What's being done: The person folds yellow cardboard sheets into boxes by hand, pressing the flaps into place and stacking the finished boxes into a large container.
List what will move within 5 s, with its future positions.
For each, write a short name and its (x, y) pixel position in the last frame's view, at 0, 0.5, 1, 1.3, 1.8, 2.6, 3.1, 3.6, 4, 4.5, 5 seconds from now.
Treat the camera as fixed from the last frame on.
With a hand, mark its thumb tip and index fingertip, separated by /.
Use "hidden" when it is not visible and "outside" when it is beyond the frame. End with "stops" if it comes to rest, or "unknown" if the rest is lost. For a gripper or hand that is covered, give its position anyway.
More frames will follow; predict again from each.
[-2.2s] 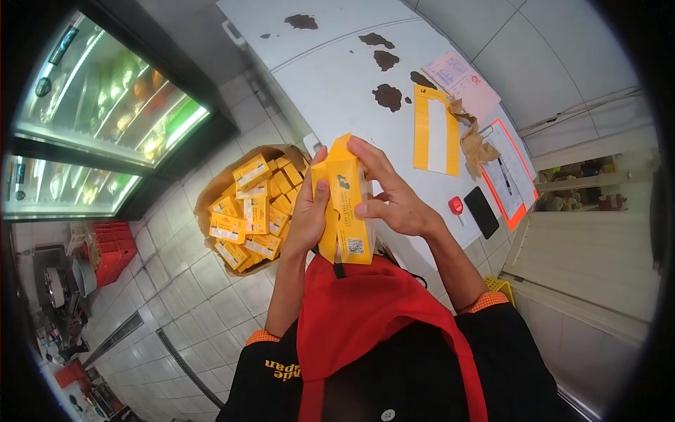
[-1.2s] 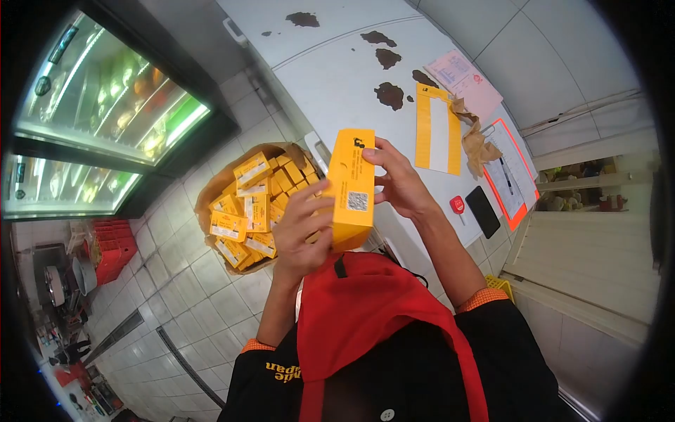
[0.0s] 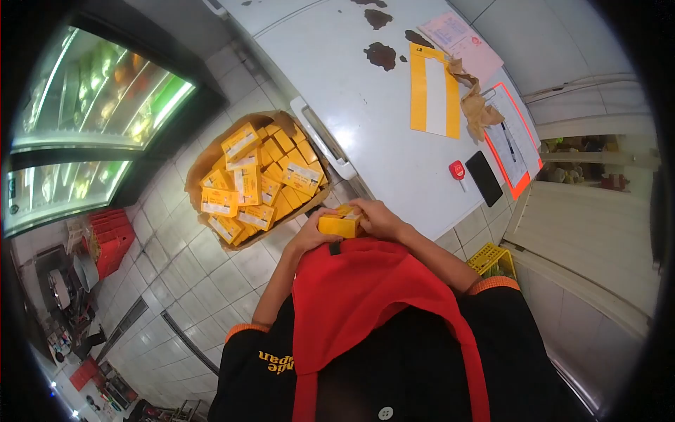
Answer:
yellow cardboard box: (340, 223) (277, 179) (279, 146) stops
yellow foldable cardboard box sheet: (433, 92) (433, 92) (435, 87) (436, 89) (375, 110) (378, 169) (444, 151) (456, 162) (464, 178) (468, 197) (485, 204)
left hand: (339, 239)/(341, 217) (276, 213)/(271, 207) (297, 225)/(289, 216) (301, 204)/(295, 198) (340, 150)/(333, 130) (324, 150)/(328, 141) (364, 169)/(369, 159) (392, 142)/(391, 124) (409, 142)/(410, 115) (431, 146)/(435, 141) (441, 166)/(444, 151)
right hand: (358, 223)/(347, 203) (331, 203)/(317, 176) (420, 120)/(464, 112) (429, 122)/(465, 119) (407, 162)/(406, 149) (408, 168)/(400, 164) (433, 168)/(444, 143) (459, 174)/(453, 156) (476, 186)/(472, 171) (483, 197)/(478, 186) (484, 203)/(490, 181)

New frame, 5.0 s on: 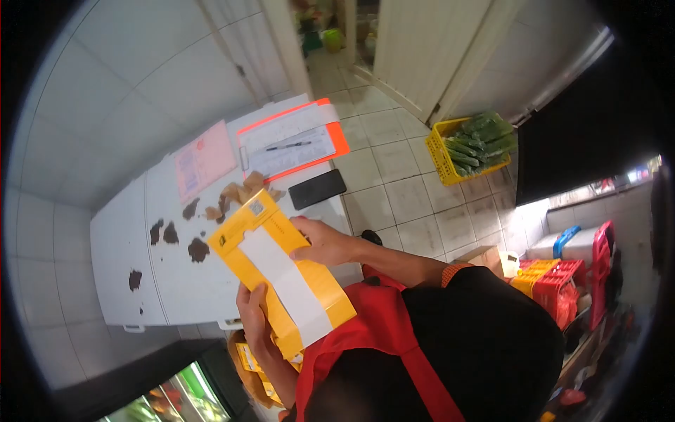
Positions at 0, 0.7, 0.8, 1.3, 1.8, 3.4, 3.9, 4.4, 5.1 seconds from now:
yellow foldable cardboard box sheet: (283, 274) (306, 318) (302, 318) (264, 278) (261, 267) (223, 295) (216, 275) (245, 283) (269, 304)
left hand: (259, 285)/(254, 269) (252, 302)/(249, 295) (249, 305)/(248, 304) (277, 293)/(228, 288) (270, 307)/(233, 288) (227, 295)/(229, 292) (240, 292)/(248, 301) (265, 306)/(247, 309) (252, 312)/(243, 317)
right hand: (293, 259)/(280, 240) (295, 263)/(280, 249) (292, 268)/(277, 249) (285, 271)/(268, 221) (282, 265)/(269, 219) (241, 259)/(229, 247) (249, 266)/(240, 246) (248, 253)/(244, 244) (278, 277)/(282, 266)

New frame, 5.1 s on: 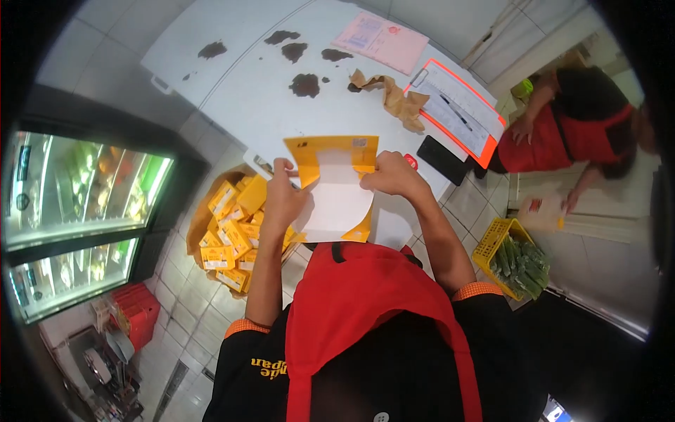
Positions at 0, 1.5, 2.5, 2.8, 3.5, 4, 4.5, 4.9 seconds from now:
yellow foldable cardboard box sheet: (333, 190) (315, 216) (337, 228) (332, 225) (316, 212) (325, 216) (318, 183) (372, 197)
left hand: (314, 180)/(298, 174) (315, 215)/(311, 185) (340, 202)/(318, 158) (338, 197)/(321, 158) (314, 186)/(304, 153) (303, 194)/(297, 164) (257, 203)/(262, 145) (310, 201)/(308, 165)
right hand: (370, 181)/(375, 176) (357, 196)/(357, 188) (368, 207)/(377, 173) (365, 202)/(378, 167) (371, 180)/(375, 157) (388, 174)/(370, 162) (348, 225)/(343, 172) (346, 216)/(345, 139)

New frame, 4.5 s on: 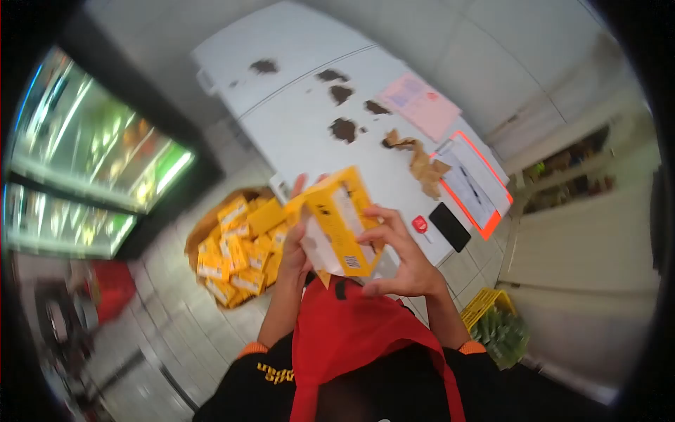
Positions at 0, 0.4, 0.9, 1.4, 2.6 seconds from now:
yellow foldable cardboard box sheet: (337, 224) (384, 247) (352, 245) (338, 242) (265, 212)
crumpled brown paper: (422, 164) (422, 164) (422, 164) (422, 164) (408, 155)
left hand: (301, 229)/(307, 178) (341, 239)/(341, 207) (278, 240)/(292, 214) (312, 274)/(300, 250) (278, 333)/(279, 339)
right hand: (371, 267)/(377, 222) (372, 259)/(381, 193) (347, 233)/(346, 201) (333, 221)/(327, 202) (401, 173)/(410, 149)

